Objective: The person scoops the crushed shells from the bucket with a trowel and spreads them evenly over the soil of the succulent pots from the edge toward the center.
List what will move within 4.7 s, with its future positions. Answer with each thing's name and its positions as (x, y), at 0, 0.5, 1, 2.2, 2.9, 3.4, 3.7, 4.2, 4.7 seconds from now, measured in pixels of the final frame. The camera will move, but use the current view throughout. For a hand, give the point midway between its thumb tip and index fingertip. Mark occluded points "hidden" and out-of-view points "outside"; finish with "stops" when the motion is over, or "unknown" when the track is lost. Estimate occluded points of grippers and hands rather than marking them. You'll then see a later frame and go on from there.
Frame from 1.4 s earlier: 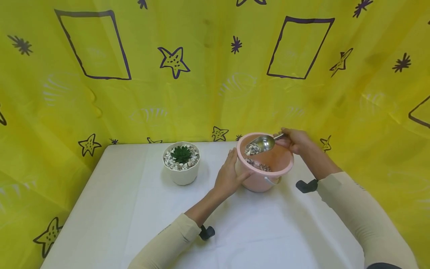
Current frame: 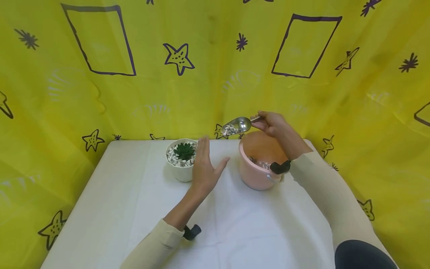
metal scoop trowel: (240, 125) (223, 123) (213, 123) (208, 129) (207, 130) (206, 130) (205, 129) (205, 130) (211, 131)
left hand: (221, 147) (198, 145) (186, 152) stops
right hand: (260, 113) (244, 110) (234, 110) (229, 115) (228, 115) (228, 114) (227, 113) (226, 113) (231, 113)

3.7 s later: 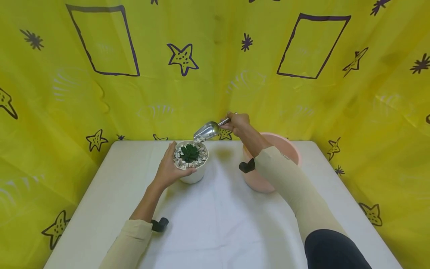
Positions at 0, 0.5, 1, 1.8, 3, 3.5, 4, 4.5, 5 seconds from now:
metal scoop trowel: (209, 130) (209, 131) (214, 132) (212, 133) (277, 139) (270, 161) (268, 163) stops
right hand: (230, 114) (230, 114) (235, 114) (232, 111) (294, 114) (274, 141) (271, 149) (269, 154) (274, 153)

